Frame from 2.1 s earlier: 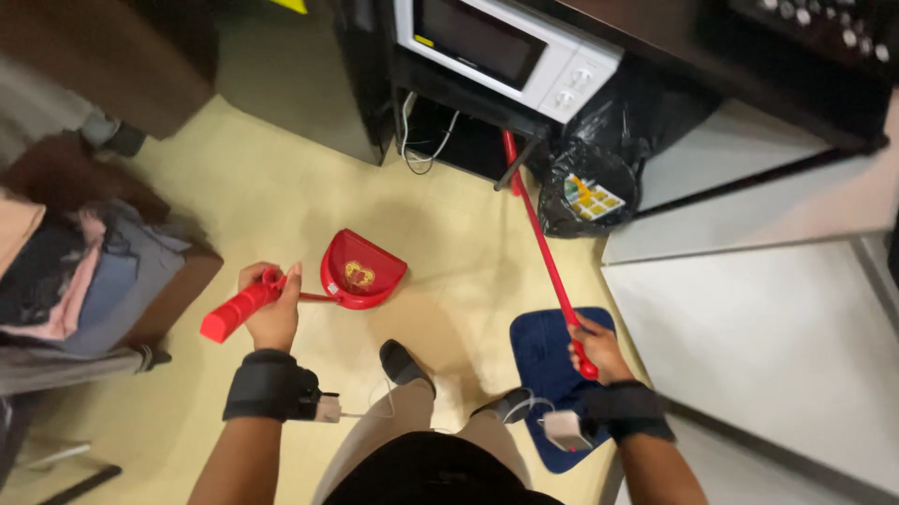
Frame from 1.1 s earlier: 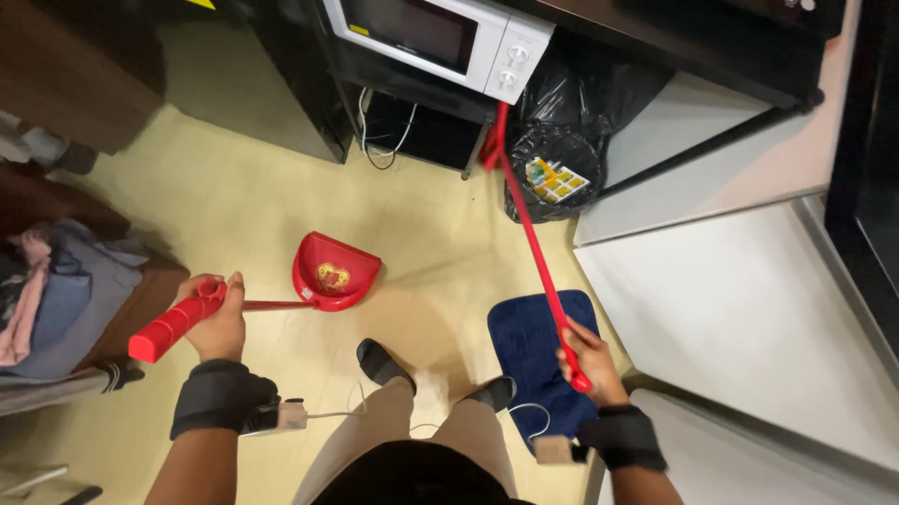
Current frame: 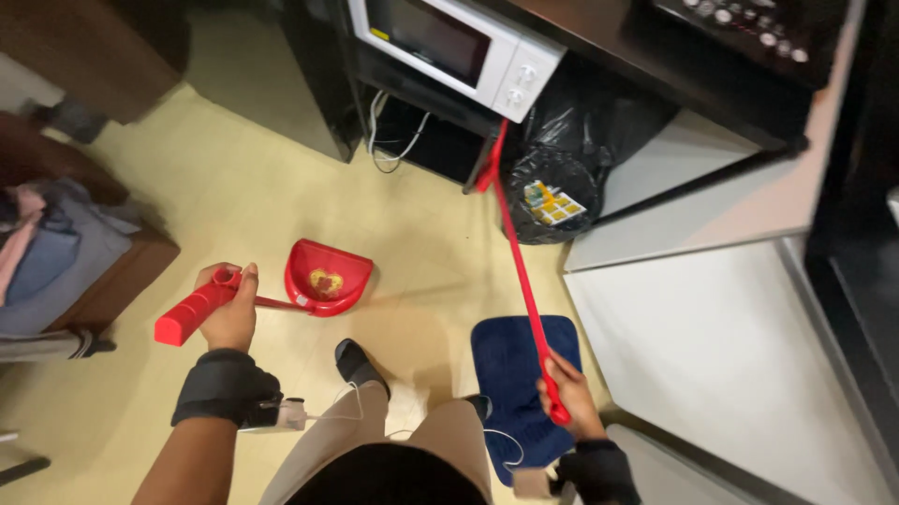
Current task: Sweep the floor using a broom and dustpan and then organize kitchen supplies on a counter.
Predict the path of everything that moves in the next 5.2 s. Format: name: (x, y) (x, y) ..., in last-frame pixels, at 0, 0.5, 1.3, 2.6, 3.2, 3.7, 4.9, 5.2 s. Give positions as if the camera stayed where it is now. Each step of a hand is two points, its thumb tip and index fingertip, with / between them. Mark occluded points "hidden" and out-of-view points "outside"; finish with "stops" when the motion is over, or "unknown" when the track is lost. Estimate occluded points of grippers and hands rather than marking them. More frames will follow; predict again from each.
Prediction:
red broom: (515, 252) (506, 262) (497, 274) (477, 314) (531, 346) (409, 385) (464, 376) (519, 343)
red long-handled dustpan: (315, 286) (321, 279) (314, 287) (316, 301) (290, 294) (285, 298) (272, 298) (279, 299)
left hand: (252, 270)/(235, 271) (255, 270)/(237, 272) (267, 266)/(254, 271) (330, 292)/(323, 284) (358, 275)/(352, 266) (364, 294)/(363, 282) (353, 293)/(352, 278) (357, 292)/(354, 280)
right hand: (547, 362)/(543, 351) (540, 360)/(532, 353) (529, 371)/(525, 361) (514, 433)/(519, 402) (557, 471)/(569, 446) (476, 479)/(471, 440) (541, 484)/(542, 448) (536, 441)/(539, 423)

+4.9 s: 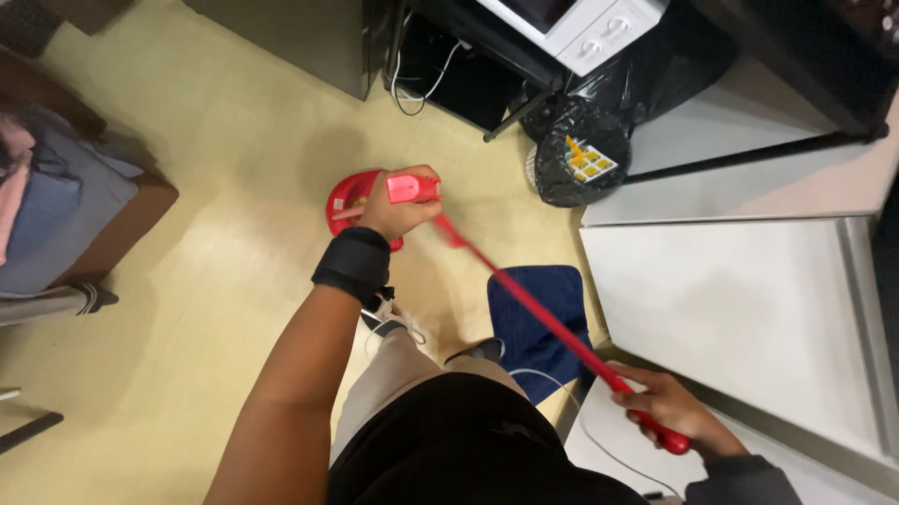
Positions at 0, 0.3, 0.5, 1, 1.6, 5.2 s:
red broom: (527, 300) (570, 275) (530, 283) (535, 295) (481, 306) hidden
red long-handled dustpan: (354, 205) (360, 207) (363, 208) (355, 211) (350, 208) (669, 129)
left hand: (438, 203)/(436, 189) (440, 204)/(437, 192) (439, 205)/(436, 193) (441, 203)/(438, 190) (431, 198)/(427, 186) (640, 362)/(645, 363)
right hand: (611, 394)/(605, 365) (588, 364)/(587, 349) (565, 383)/(564, 350) (607, 387)/(598, 355) (557, 385)/(541, 349) unknown

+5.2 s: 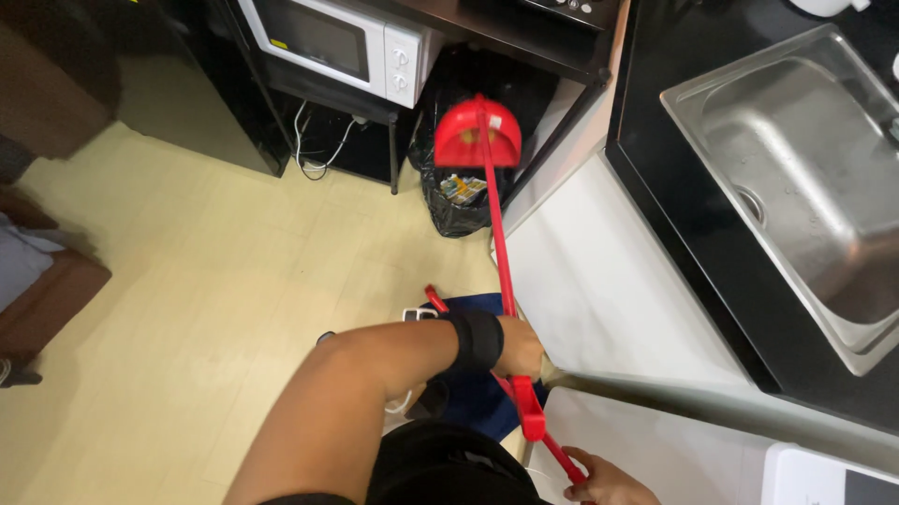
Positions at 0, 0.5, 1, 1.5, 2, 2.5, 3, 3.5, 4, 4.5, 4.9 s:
red broom: hidden (564, 449) (539, 370) (514, 293) (396, 246) (287, 314) (396, 258) (288, 351) (340, 295) (267, 312) (247, 336)
red long-handled dustpan: (487, 157) (431, 162) (210, 282) (127, 333) (147, 328) (65, 353) (17, 371) (34, 367) (13, 373) outside outside
left hand: (512, 375)/(516, 376) (503, 343)/(529, 340) (176, 200)/(154, 206) (109, 252)/(82, 257) (140, 270)/(129, 271) (145, 282)/(134, 275) (127, 312)/(114, 306) (153, 301)/(141, 290) (117, 314)/(105, 306) (96, 332)/(78, 324) (83, 329)/(70, 324)

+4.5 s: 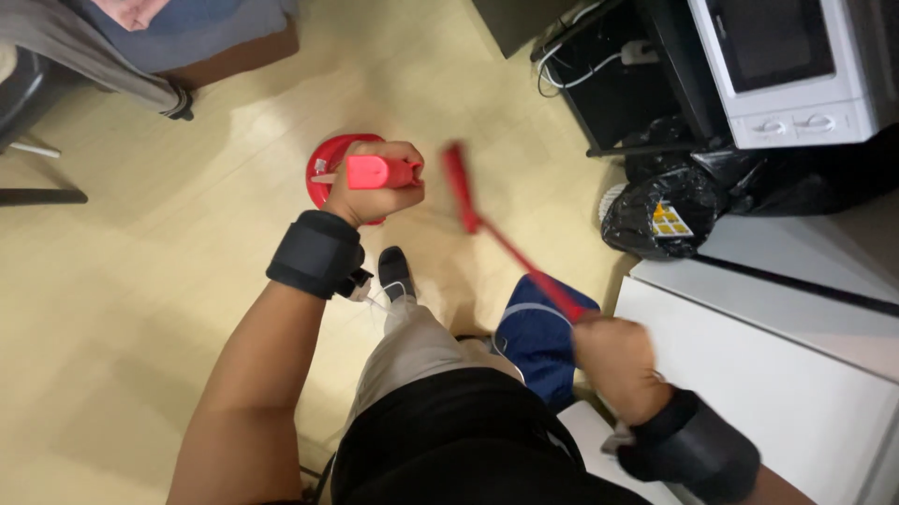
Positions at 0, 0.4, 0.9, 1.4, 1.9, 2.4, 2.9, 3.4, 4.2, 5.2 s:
red broom: (508, 248) (486, 260) (574, 225) (460, 221) (468, 225) (612, 278) (641, 320) (651, 324) (677, 336) (681, 343)
red long-handled dustpan: (334, 171) (315, 178) (316, 189) (303, 183) (325, 172) (400, 207) (433, 202) (821, 204) (765, 185) (758, 192)
left hand: (420, 190)/(414, 174) (412, 181)/(405, 168) (434, 159)/(428, 141) (424, 148)/(420, 129) (432, 154)/(428, 135) (445, 155)/(444, 139) (499, 142)/(479, 128) (875, 313)/outside (642, 379)/(649, 381) (613, 369)/(615, 373)
right hand: (592, 337)/(595, 336) (620, 323)/(632, 306) (644, 272)/(655, 274) (524, 233)/(527, 231) (559, 239)/(586, 226) (690, 295)/(711, 292) (715, 342)/(719, 339) (714, 356)/(711, 356) (733, 382)/(728, 381) (732, 391)/(727, 390)

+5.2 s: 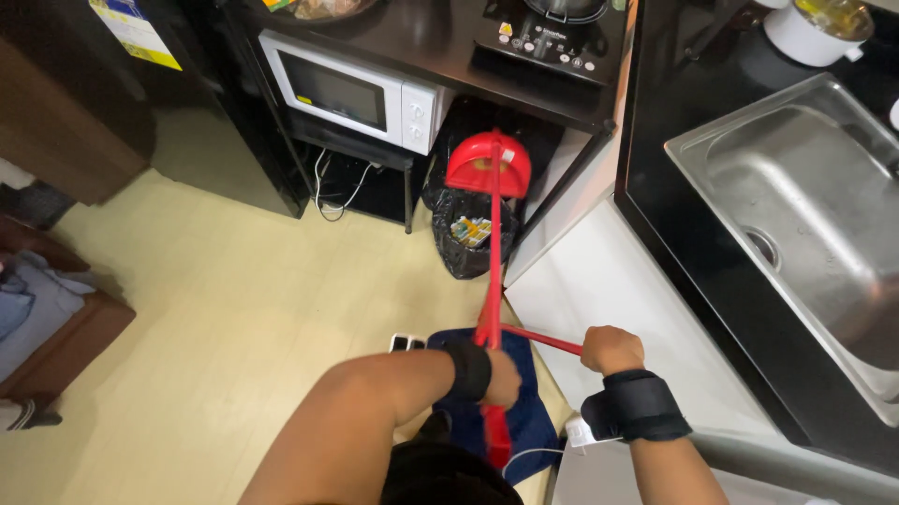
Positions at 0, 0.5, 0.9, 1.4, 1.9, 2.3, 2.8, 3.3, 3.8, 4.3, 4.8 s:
red broom: (537, 337) (542, 338) (541, 337) (537, 337) (535, 336) (516, 336) (491, 336) (448, 353) (356, 316) (317, 240) (328, 192)
red long-handled dustpan: (494, 189) (515, 187) (504, 187) (493, 190) (497, 197) (463, 196) (138, 269) (55, 415) (74, 356) (230, 238) (306, 194)
left hand: (489, 399)/(494, 401) (520, 418)/(519, 414) (521, 403)/(520, 402) (517, 416)/(516, 412) (518, 415)/(516, 411) (558, 422)/(580, 421) (264, 362)/(259, 318) (108, 359)/(97, 341) (118, 322)/(102, 298) (240, 217)/(230, 198) (326, 176)/(325, 155)
right hand: (596, 353)/(597, 352) (593, 353)/(594, 350) (594, 355)/(597, 353) (595, 356)/(595, 355) (593, 354)/(593, 353) (581, 350)/(592, 347) (561, 371)/(576, 359) (531, 354)/(534, 333) (452, 326)/(464, 300) (429, 239)/(412, 215) (393, 174)/(387, 172)

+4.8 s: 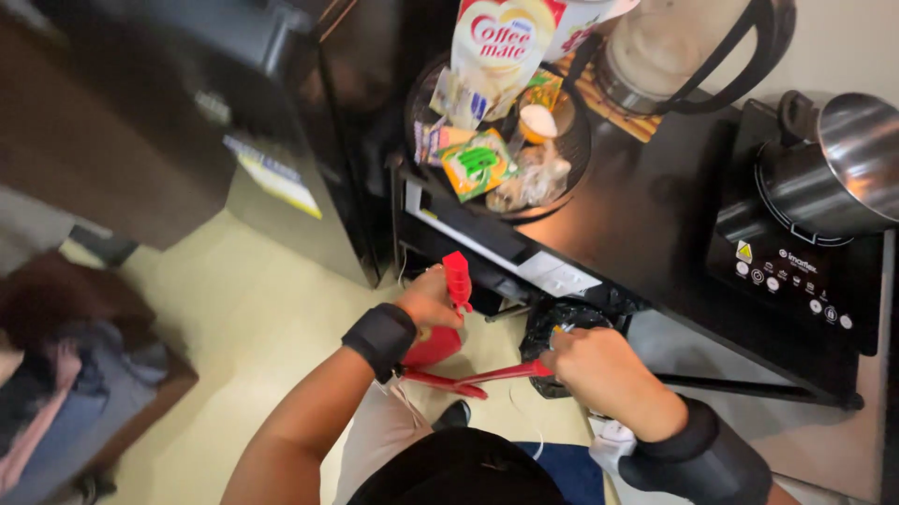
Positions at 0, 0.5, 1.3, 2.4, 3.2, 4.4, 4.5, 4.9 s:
red broom: (489, 376) (467, 265) (511, 270) (492, 326) (456, 287) (440, 246) stops
red long-handled dustpan: (438, 337) (421, 279) (441, 280) (457, 342) (417, 298) (398, 268) stops
striped cracker packet: (438, 142) (438, 142) (438, 142) (438, 142) (438, 142) (426, 108) (431, 113) (436, 126)
left hand: (460, 319)/(461, 297) (443, 279)/(451, 264) (462, 274)/(473, 248) (510, 306)/(498, 277) (460, 276)/(467, 233) (417, 117)/(416, 102) (425, 121)/(422, 98) (416, 157)/(433, 105)
right hand: (565, 373)/(555, 366) (497, 261)/(496, 251) (566, 261)/(588, 214) (533, 285)/(557, 260) (503, 242)/(517, 220) (516, 249)/(531, 211) (519, 250)/(529, 216) (519, 224)/(523, 203)

